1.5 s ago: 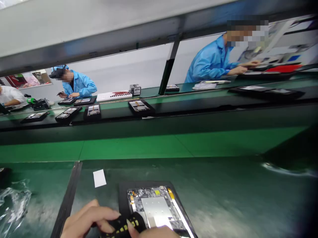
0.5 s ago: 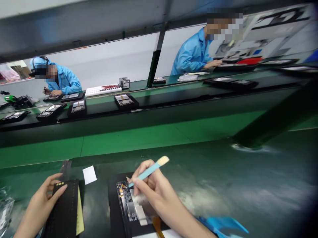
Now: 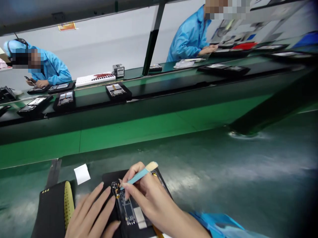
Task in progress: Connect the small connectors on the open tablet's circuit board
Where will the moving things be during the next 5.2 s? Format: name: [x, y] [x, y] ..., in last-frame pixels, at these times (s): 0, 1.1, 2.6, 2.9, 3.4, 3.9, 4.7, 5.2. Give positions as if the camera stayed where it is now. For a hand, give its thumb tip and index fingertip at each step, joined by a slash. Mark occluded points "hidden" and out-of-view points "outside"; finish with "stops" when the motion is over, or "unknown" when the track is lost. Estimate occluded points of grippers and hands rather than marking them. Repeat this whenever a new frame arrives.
blue tweezers with yellow end: [139, 176] [141, 179] hidden hidden [165, 139] [133, 165] [120, 175] [124, 170]
open tablet in black tray: [139, 215] [139, 215] hidden hidden [130, 140] [154, 117] stops

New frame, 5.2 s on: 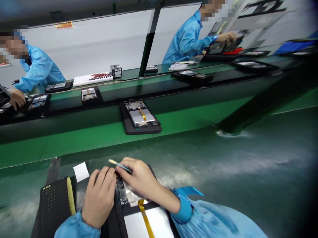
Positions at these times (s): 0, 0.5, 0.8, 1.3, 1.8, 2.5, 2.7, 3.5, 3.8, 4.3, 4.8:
blue tweezers with yellow end: [122, 167] [121, 167] [119, 173] [122, 172] [120, 172] [121, 172] [122, 172] [120, 168] stops
left hand: [111, 181]/[118, 175] [109, 175]/[112, 180] [111, 179]/[116, 179] outside outside [107, 176]/[112, 167] [112, 179]/[117, 171] stops
right hand: [118, 166]/[118, 175] [118, 172]/[115, 176] [118, 177]/[114, 178] [115, 178]/[117, 181] [114, 178]/[116, 182] [118, 178]/[116, 180] [119, 179]/[117, 180] [120, 179]/[118, 179] [120, 179]/[118, 178] [119, 179]/[118, 177] [121, 178]/[117, 175]

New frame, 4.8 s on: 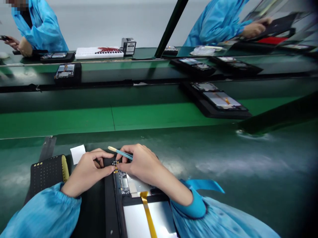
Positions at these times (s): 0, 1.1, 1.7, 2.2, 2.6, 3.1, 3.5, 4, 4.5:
blue tweezers with yellow end: [122, 153] [121, 154] [116, 160] [116, 164] [115, 165] [115, 164] [117, 163] [117, 163] [118, 161]

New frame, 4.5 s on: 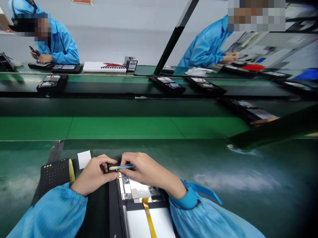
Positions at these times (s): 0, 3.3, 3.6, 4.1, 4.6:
small white adhesive strip: hidden [106, 194] [106, 194] [107, 195] [106, 184]
left hand: [118, 174]/[120, 166] [104, 185]/[107, 197] [103, 186]/[107, 198] [103, 186]/[107, 200] [104, 176]/[104, 186]

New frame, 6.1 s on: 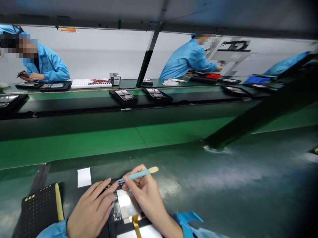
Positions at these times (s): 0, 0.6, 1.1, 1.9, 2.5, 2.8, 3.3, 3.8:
black sticker sheet with yellow backing: [42, 209] [42, 209] [46, 228] [110, 220] [112, 219] [112, 218] [111, 221] [112, 225]
left hand: [110, 201]/[118, 198] [92, 188]/[96, 174] [50, 199]/[48, 190] [114, 216]/[111, 213] [114, 212]/[112, 206] [114, 212]/[112, 206] [115, 213]/[112, 205] [114, 208]/[112, 206]
right hand: [123, 174]/[131, 177] [128, 173]/[133, 172] [127, 173]/[131, 172] [124, 174]/[130, 177] [125, 173]/[132, 176] [125, 174]/[132, 173] [124, 173]/[132, 173] [129, 170]/[135, 172]

